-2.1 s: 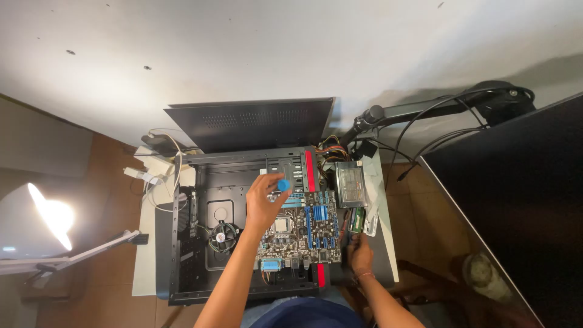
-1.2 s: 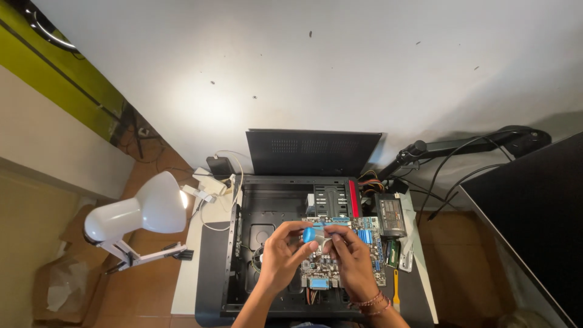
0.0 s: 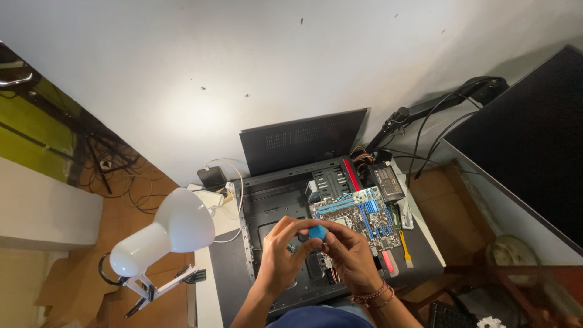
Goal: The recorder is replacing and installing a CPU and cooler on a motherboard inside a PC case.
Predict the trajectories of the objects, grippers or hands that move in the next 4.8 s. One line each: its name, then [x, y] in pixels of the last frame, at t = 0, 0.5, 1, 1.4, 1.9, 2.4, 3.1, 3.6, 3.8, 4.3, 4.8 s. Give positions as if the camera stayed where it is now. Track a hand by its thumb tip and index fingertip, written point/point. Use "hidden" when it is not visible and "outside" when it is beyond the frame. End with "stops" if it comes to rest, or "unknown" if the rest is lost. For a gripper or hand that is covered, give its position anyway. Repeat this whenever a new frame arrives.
blue jar lid: [317, 232] [319, 231] [322, 231] [329, 236] [328, 244] [320, 243] [317, 244] [317, 241] [319, 243] [317, 242] [309, 239]
left hand: [323, 242]/[318, 221] [320, 242]/[311, 211] [328, 241]/[319, 226] [330, 249]/[334, 229] [328, 254]/[334, 231] [329, 252]/[327, 236] [332, 251]/[315, 238] [329, 256]/[315, 232] [323, 255]/[321, 228] [326, 249]/[319, 233] [325, 238]/[303, 238]
right hand: [329, 234]/[316, 222] [330, 238]/[322, 223] [332, 242]/[328, 225] [337, 243]/[330, 227] [335, 250]/[330, 237] [323, 254]/[320, 237] [320, 256]/[326, 239] [319, 254]/[328, 235] [318, 255]/[331, 235] [320, 253]/[335, 239] [314, 253]/[328, 240]

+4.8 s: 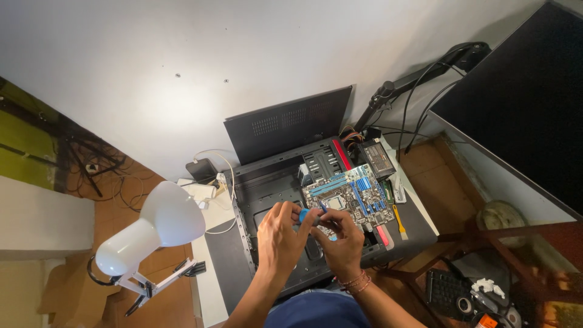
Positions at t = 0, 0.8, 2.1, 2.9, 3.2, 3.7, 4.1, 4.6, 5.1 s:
blue jar lid: [304, 216] [316, 209] [319, 208] [310, 194] [306, 203] [302, 200] [315, 184] [324, 161] [323, 152]
small thermal paste jar: hidden hidden hidden [328, 208] [331, 210] [344, 210] [365, 199] [385, 181] [384, 166]
blue plastic spatula: [322, 208] [330, 200] [336, 202] hidden hidden hidden hidden hidden hidden
left hand: [319, 213]/[298, 215] [324, 213]/[323, 200] [328, 213]/[326, 196] [310, 195]/[311, 187] [297, 202]/[308, 194] [295, 197]/[301, 193] [320, 180]/[311, 176] [333, 161]/[327, 151] [332, 153]/[323, 142]
right hand: [311, 230]/[323, 216] [319, 218]/[328, 206] [322, 219]/[332, 205] [325, 219]/[337, 203] [326, 223]/[338, 202] [341, 221]/[352, 205] [362, 208]/[372, 195] [384, 189]/[390, 178] [385, 175]/[388, 162]

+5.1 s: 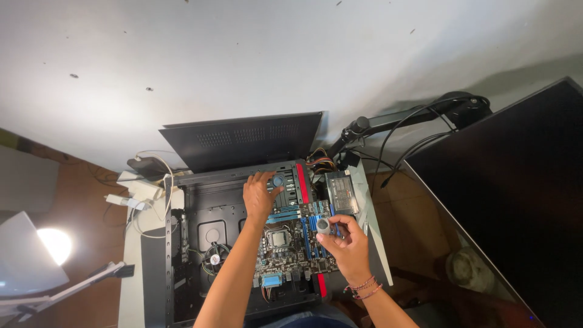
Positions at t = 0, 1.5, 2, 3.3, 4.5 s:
small thermal paste jar: [323, 226] [293, 248] [253, 259] [216, 272] [215, 280]
blue plastic spatula: hidden [307, 248] hidden [229, 291] [247, 258]
left hand: [282, 189]/[273, 174] [298, 261]/[292, 241] [257, 277]/[250, 252] [210, 281]/[219, 255] [221, 295]/[223, 266]
right hand: [321, 237]/[329, 221] [295, 260]/[300, 238] [288, 255]/[282, 247] [235, 299]/[236, 285] [259, 266]/[266, 248]

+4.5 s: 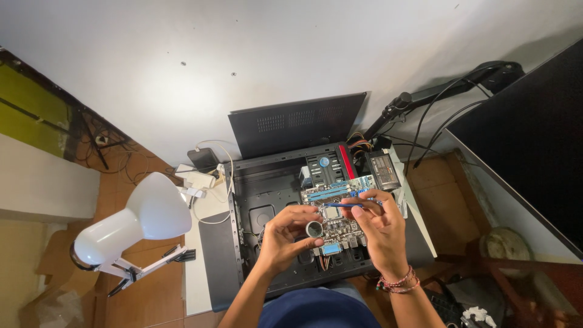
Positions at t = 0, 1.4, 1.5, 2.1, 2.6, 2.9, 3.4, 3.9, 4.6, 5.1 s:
blue plastic spatula: [344, 205] [354, 211] [351, 218] [337, 231] [335, 230] [335, 229] [337, 227] [338, 224] stops
left hand: [321, 242]/[318, 217] [332, 238]/[325, 217] [331, 236]/[323, 216] [327, 232]/[318, 217] stops
right hand: [358, 210]/[361, 195] [365, 212]/[359, 206] [361, 220]/[356, 212] [342, 232]/[340, 225] [339, 234]/[337, 226] [338, 232]/[337, 224] [342, 228]/[337, 224] [346, 224]/[340, 216] [347, 217]/[338, 214] [350, 216]/[341, 212]

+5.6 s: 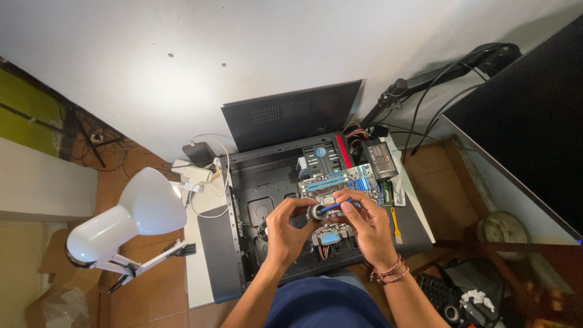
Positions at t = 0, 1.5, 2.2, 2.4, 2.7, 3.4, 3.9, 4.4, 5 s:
small thermal paste jar: [317, 211] [323, 220] [314, 208] [317, 191] [323, 169] [332, 157] stops
blue plastic spatula: [333, 207] [340, 217] [354, 213] [357, 214] [369, 208] [378, 191] [375, 182] [351, 191] [342, 196]
left hand: [324, 220]/[314, 202] [330, 231]/[323, 210] [320, 218]/[314, 202] [324, 199]/[318, 184] [331, 175]/[325, 162] [337, 161]/[333, 148] [317, 172]/[309, 168] [308, 208]/[307, 205] [310, 207]/[312, 208]
right hand: [346, 204]/[337, 198] [354, 214]/[345, 211] [366, 215]/[360, 211] [367, 216]/[363, 212] [381, 210]/[376, 208] [392, 191]/[385, 188] [388, 180]/[381, 178] [362, 190]/[357, 188] [352, 195]/[347, 194]

